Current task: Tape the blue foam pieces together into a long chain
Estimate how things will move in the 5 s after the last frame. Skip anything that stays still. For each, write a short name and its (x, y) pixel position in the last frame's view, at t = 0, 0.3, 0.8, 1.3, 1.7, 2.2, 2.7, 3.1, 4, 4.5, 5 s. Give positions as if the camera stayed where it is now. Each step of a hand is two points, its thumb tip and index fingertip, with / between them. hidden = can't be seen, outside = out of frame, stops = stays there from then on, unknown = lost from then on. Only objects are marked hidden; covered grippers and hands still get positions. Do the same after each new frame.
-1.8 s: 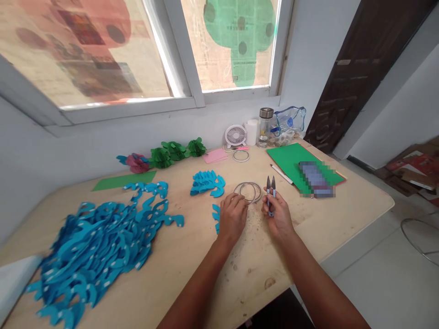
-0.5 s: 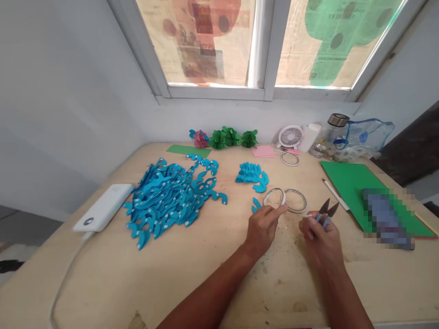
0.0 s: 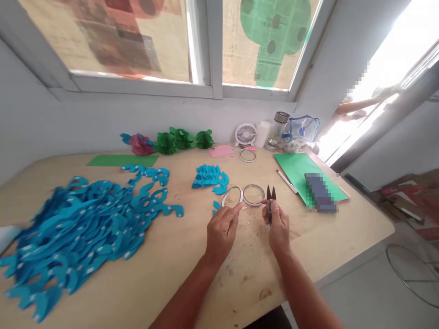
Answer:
blue-handled thread snips: (270, 202) (274, 200) (257, 206) (256, 207) (255, 205) (254, 205) (256, 203) (252, 207) (256, 210) stops
thin roll of white tape: (233, 198) (231, 198) (232, 198) (234, 202) (236, 207) (237, 206) (237, 207) stops
left hand: (238, 216)/(244, 204) (236, 214)/(240, 203) (235, 211)/(238, 203) (233, 210)/(236, 210) (236, 211)/(237, 213) stops
right hand: (274, 202)/(261, 205) (278, 201)/(263, 200) (260, 206)/(248, 212) (259, 207)/(247, 214) (259, 208)/(247, 213) (258, 208)/(248, 216) (258, 208)/(250, 212) (254, 211)/(247, 214) (254, 214)/(249, 210) stops

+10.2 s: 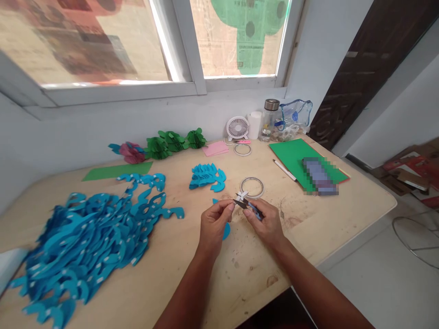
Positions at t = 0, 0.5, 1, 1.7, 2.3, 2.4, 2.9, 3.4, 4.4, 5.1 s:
blue-handled thread snips: (248, 206) (248, 206) (250, 202) (255, 203) (258, 203) (259, 203) (263, 200) (272, 194) (271, 193) (258, 201)
thin roll of white tape: (231, 206) (231, 207) (234, 205) (238, 203) (238, 198) (238, 197) (240, 198) (246, 194) (251, 192) (251, 192)
left hand: (234, 206)/(235, 211) (234, 206)/(236, 208) (238, 208)/(240, 203) (244, 213)/(249, 206) (244, 214)/(246, 199) (245, 214)/(246, 198) (241, 211)/(235, 188) (252, 208)/(253, 194) (215, 216)/(216, 211) (214, 219)/(215, 212)
right hand: (245, 212)/(243, 205) (245, 211)/(242, 205) (248, 208)/(248, 203) (249, 207)/(248, 207) (251, 207)/(252, 210) (252, 207)/(253, 210) (256, 203)/(256, 206) (269, 194)/(266, 193) (266, 196)/(262, 195) (253, 203)/(251, 205)

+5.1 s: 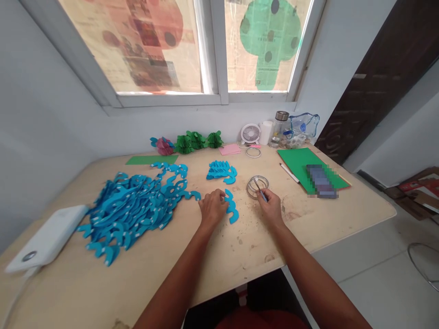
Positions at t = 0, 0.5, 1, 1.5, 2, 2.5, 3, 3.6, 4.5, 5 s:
blue-handled thread snips: (261, 192) (253, 195) (251, 196) (245, 196) (233, 194) (234, 196) (233, 195) (229, 199) (226, 204) (225, 204)
curved blue foam piece: (231, 205) (231, 205) (231, 205) (231, 204) (225, 197) (221, 193) (214, 199) (211, 205) (206, 205) (207, 204)
left hand: (223, 204)/(225, 199) (222, 202)/(225, 198) (227, 205)/(228, 202) (225, 201)/(225, 202) (223, 194)/(223, 191) (222, 192)/(220, 193) (217, 192)/(218, 191) (215, 190)/(220, 195) (214, 191)/(213, 199) (210, 187)/(210, 195)
right hand: (257, 193)/(255, 196) (254, 201)/(250, 199) (253, 202)/(249, 200) (242, 199)/(241, 200) (230, 198)/(232, 202) (229, 199)/(230, 198) (230, 199)/(232, 195) (227, 204)/(229, 198) stops

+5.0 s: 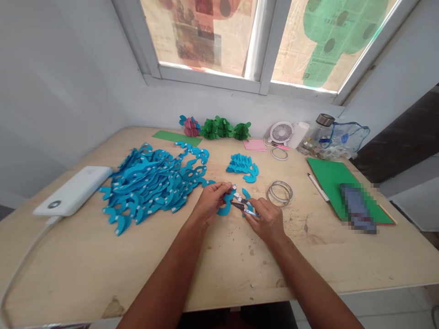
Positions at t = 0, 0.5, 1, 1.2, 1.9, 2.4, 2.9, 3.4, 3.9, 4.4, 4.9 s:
blue-handled thread snips: (245, 207) (246, 208) (246, 207) (255, 200) (260, 196) stops
curved blue foam piece: (228, 203) (229, 204) (229, 203) (233, 206) (247, 213) (250, 210) (249, 211) (249, 209) (249, 211) (249, 212) (249, 208)
left hand: (235, 185)/(233, 193) (238, 193)/(236, 189) (237, 189)/(232, 188) (242, 192)/(240, 189) (254, 204)/(255, 199) (252, 205)/(255, 198) (251, 206)/(256, 202) (249, 207)/(256, 204) (249, 207)/(253, 211) (251, 204)/(250, 211) (247, 202)/(247, 209)
right hand: (245, 211)/(247, 203) (245, 211)/(246, 203) (246, 211)/(247, 203) (252, 205)/(253, 198) (255, 199)/(254, 200) (256, 199)/(259, 204) stops

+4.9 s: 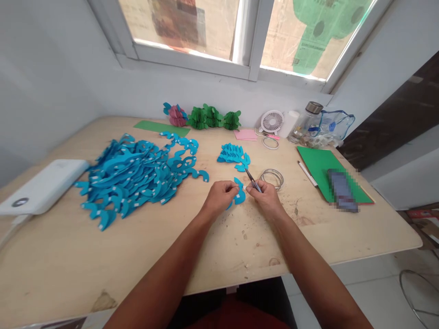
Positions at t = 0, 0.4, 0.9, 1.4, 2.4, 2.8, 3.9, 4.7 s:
left hand: (238, 189)/(239, 196) (238, 192)/(240, 198) (237, 193)/(239, 199) (238, 194)/(241, 199) (240, 192)/(243, 197) (243, 191)/(245, 196) (242, 185)/(244, 184) (242, 188)/(243, 193)

